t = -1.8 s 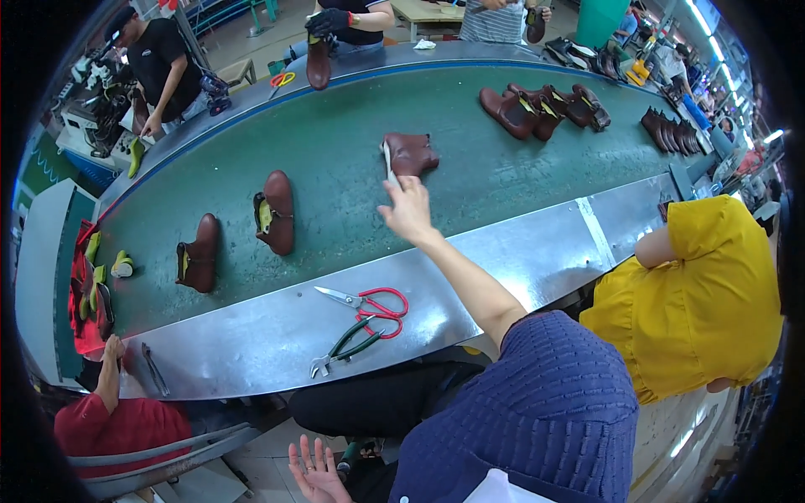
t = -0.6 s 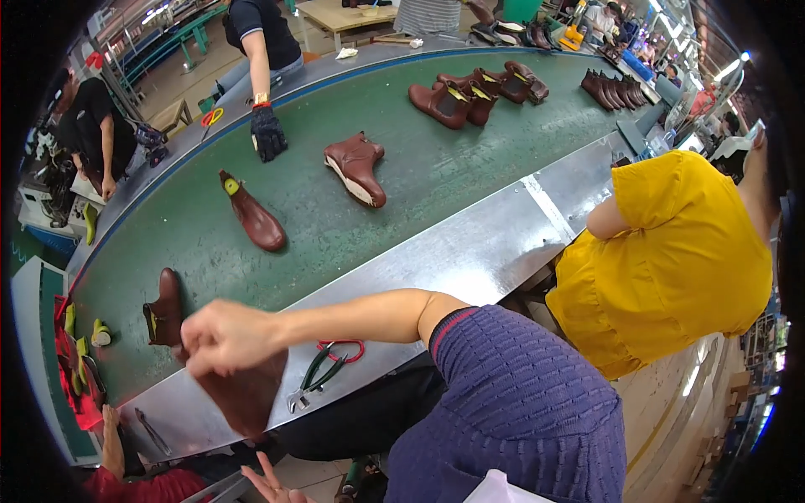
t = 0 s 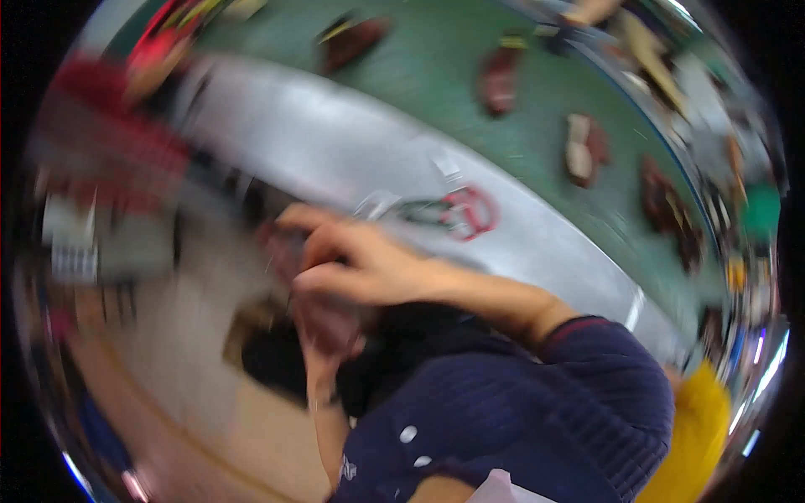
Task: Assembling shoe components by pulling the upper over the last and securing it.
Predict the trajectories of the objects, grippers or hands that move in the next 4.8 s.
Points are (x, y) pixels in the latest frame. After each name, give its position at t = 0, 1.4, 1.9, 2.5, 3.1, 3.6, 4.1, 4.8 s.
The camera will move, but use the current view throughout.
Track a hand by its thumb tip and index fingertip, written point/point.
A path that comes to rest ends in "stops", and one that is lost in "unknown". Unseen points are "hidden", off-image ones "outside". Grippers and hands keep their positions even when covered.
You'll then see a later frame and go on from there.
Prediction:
brown leather boot on a last: (314, 296) (385, 206) (332, 295) (257, 309) (224, 305) (172, 370) (179, 359) (346, 329)
black zip tie: hidden (365, 228) (286, 274) (237, 283) (204, 322) (149, 399) hidden hidden
left hand: (353, 325)/(318, 292) (366, 237)/(370, 214) (301, 311)/(293, 297) (244, 356)/(245, 349) (251, 347)/(235, 322) (223, 390)/(192, 366) (255, 395)/(192, 388) (356, 340)/(307, 315)
right hand: (312, 287)/(312, 265) (414, 248)/(418, 192) (353, 299)/(333, 264) (299, 334)/(278, 280) (290, 334)/(249, 279) (255, 369)/(214, 334) (289, 402)/(224, 341) (350, 353)/(358, 332)

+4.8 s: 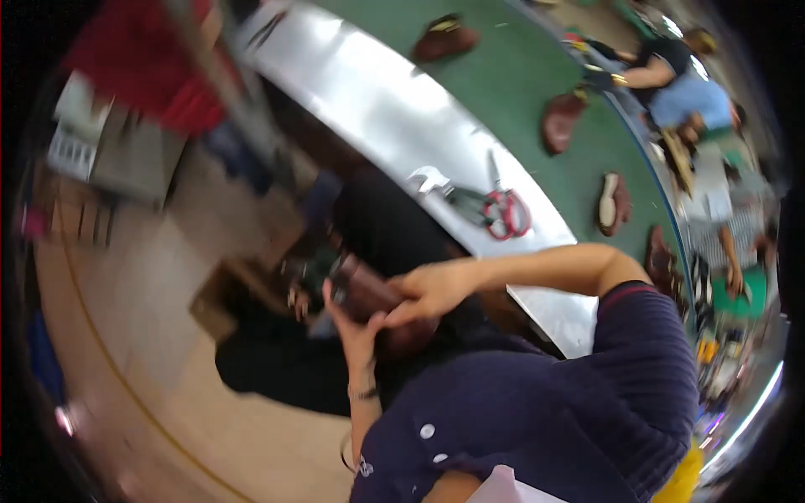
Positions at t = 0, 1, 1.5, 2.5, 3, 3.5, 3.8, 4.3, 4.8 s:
brown leather boot on a last: (377, 302) (361, 321) (363, 321) (388, 356) (361, 333) (341, 324) (324, 329) (326, 320) (333, 320)
green-handled lasting pliers: (453, 195) (453, 195) (453, 195) (453, 195) (453, 195) (453, 195) (453, 195) (455, 184) (323, 281)
black zip tie: hidden hidden hidden hidden hidden (302, 303) (285, 304) (302, 298) (307, 295)
left hand: (387, 316)/(328, 280) (350, 328)/(352, 279) (403, 374)/(354, 319) (404, 361)/(365, 353) (399, 362)/(355, 348) (273, 276)/(274, 294) (261, 274)/(273, 288) (278, 280)/(262, 261) (278, 276)/(271, 260)
right hand: (387, 325)/(388, 309) (411, 378)/(363, 304) (410, 353)/(378, 302) (327, 351)/(335, 348) (420, 359)/(360, 286) (319, 316)/(310, 264) (324, 296)/(319, 283) (446, 194)/(450, 182) (320, 289)/(308, 266)

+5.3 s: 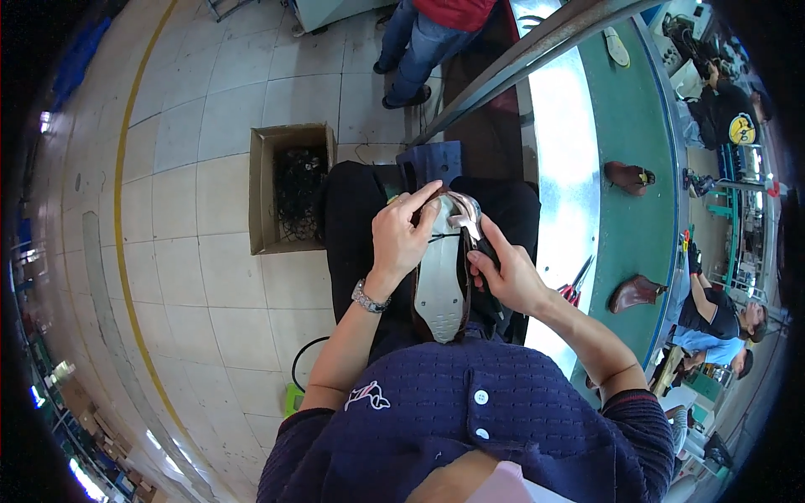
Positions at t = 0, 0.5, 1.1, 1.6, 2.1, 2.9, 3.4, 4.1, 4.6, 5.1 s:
green-handled lasting pliers: (475, 236) (484, 228) (492, 190) (471, 195) (544, 228) (556, 239) (556, 239) (552, 226) (559, 241) (447, 307)
red-handled scissors: (574, 288) (574, 288) (574, 288) (574, 288) (574, 288) (496, 312) (512, 297) (565, 309) stops
black zip tie: (441, 235) (442, 236) (444, 231) (438, 232) (416, 233) (436, 231) (438, 233) (284, 178) hidden hidden
left hand: (437, 203)/(437, 184) (442, 194)/(439, 184) (440, 201)/(440, 181) (431, 208)/(429, 183) (420, 196)/(416, 183) (416, 260)/(410, 246) (434, 249)/(422, 221) (279, 200)/(266, 178) (420, 289)/(402, 294) (418, 298)/(405, 271)
right hand: (474, 257)/(475, 212) (490, 254)/(485, 212) (482, 217)/(502, 159) (485, 225)/(481, 174) (543, 253)/(560, 238) (522, 338)/(479, 334) (497, 306)/(498, 322) (550, 228)/(570, 225) (558, 231)/(552, 219) (478, 316)/(434, 285)

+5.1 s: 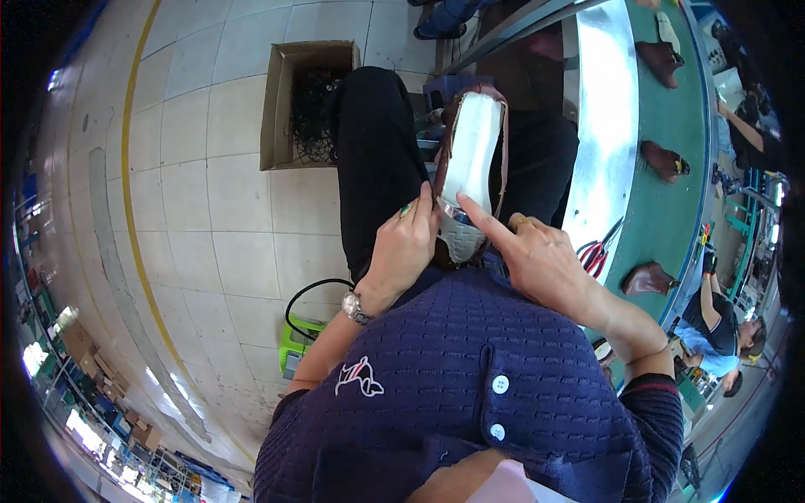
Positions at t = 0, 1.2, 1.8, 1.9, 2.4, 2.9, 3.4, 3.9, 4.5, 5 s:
brown leather boot on a last: (469, 170) (465, 177) (463, 172) (465, 175) (467, 172) (463, 176) (464, 177) (473, 178) (541, 131) (530, 137)
green-handled lasting pliers: (475, 223) (483, 159) (487, 200) (493, 233) (464, 232) (464, 214) (449, 273) (473, 274) (590, 171) (579, 163)
left hand: (438, 215)/(427, 183) (462, 177)/(440, 133) (422, 178)/(440, 155) (419, 185)/(450, 171) (453, 208)/(437, 164) (434, 214)/(444, 182) (449, 267)/(453, 238) (471, 264)/(472, 234) (568, 109)/(547, 101) (533, 165)/(557, 105)
right hand: (505, 244)/(462, 197) (512, 171)/(469, 125) (518, 220)/(471, 176) (519, 243)/(456, 227) (503, 242)/(448, 201) (486, 225)/(449, 181) (475, 268)/(422, 254) (490, 276)/(455, 252) (580, 188)/(589, 152) (570, 176)/(578, 141)

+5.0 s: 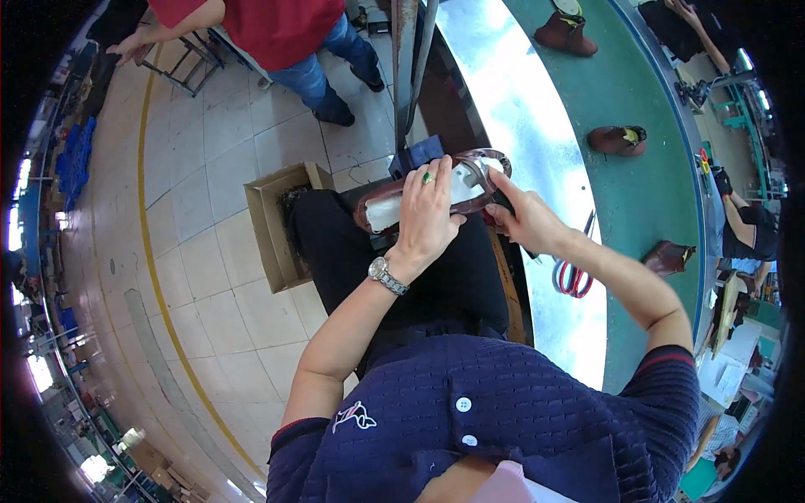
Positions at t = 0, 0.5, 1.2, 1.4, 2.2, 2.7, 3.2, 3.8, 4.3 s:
green-handled lasting pliers: (491, 191) (492, 180) (488, 195) (510, 203) (501, 174) (525, 148) (491, 161) (474, 223) (482, 181)
left hand: (456, 214)/(442, 152) (458, 216)/(450, 167) (457, 214)/(446, 165) (472, 209)/(463, 131) (474, 209)/(473, 163) (479, 208)/(474, 176) (477, 208)/(468, 176) (423, 185)/(416, 161) (414, 220)/(419, 179)
right hand: (491, 207)/(486, 169) (512, 206)/(494, 165) (490, 217)/(486, 172) (507, 207)/(501, 180) (502, 194)/(504, 154) (505, 180)/(512, 140) (493, 188)/(490, 140) (460, 229)/(452, 203) (483, 221)/(464, 174)

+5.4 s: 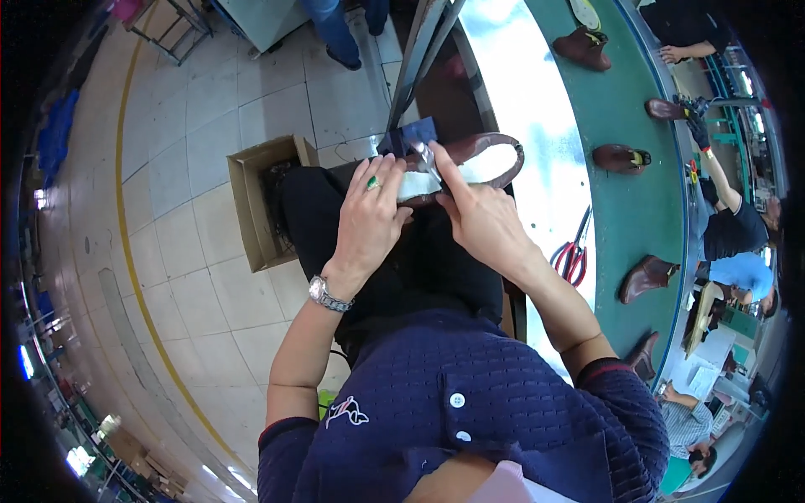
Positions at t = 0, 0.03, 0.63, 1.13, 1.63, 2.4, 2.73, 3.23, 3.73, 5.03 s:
brown leather boot on a last: (434, 174) (433, 173) (422, 227) (401, 236) (405, 277) (393, 270) (400, 275) (393, 281) (403, 268) (427, 275)
green-handled lasting pliers: (438, 176) (435, 169) (496, 217) (468, 286) (447, 317) (409, 300) (421, 309) (410, 299) (423, 295) (514, 241)
left hand: (402, 210)/(402, 160) (402, 210)/(401, 159) (416, 231)/(397, 205) (425, 295)/(368, 211) (407, 263)/(406, 234) (388, 239)/(398, 232) (402, 246)/(408, 230) (399, 252)/(404, 242) (403, 232)/(410, 223) (441, 257)/(422, 239)
right hand: (444, 197)/(441, 140) (445, 196)/(441, 136) (493, 235)/(495, 194) (466, 294)/(458, 275) (442, 306)/(455, 330) (416, 309)/(454, 322) (427, 305)/(456, 337) (420, 318)/(470, 321) (426, 300)/(461, 310) (426, 297)/(448, 297)

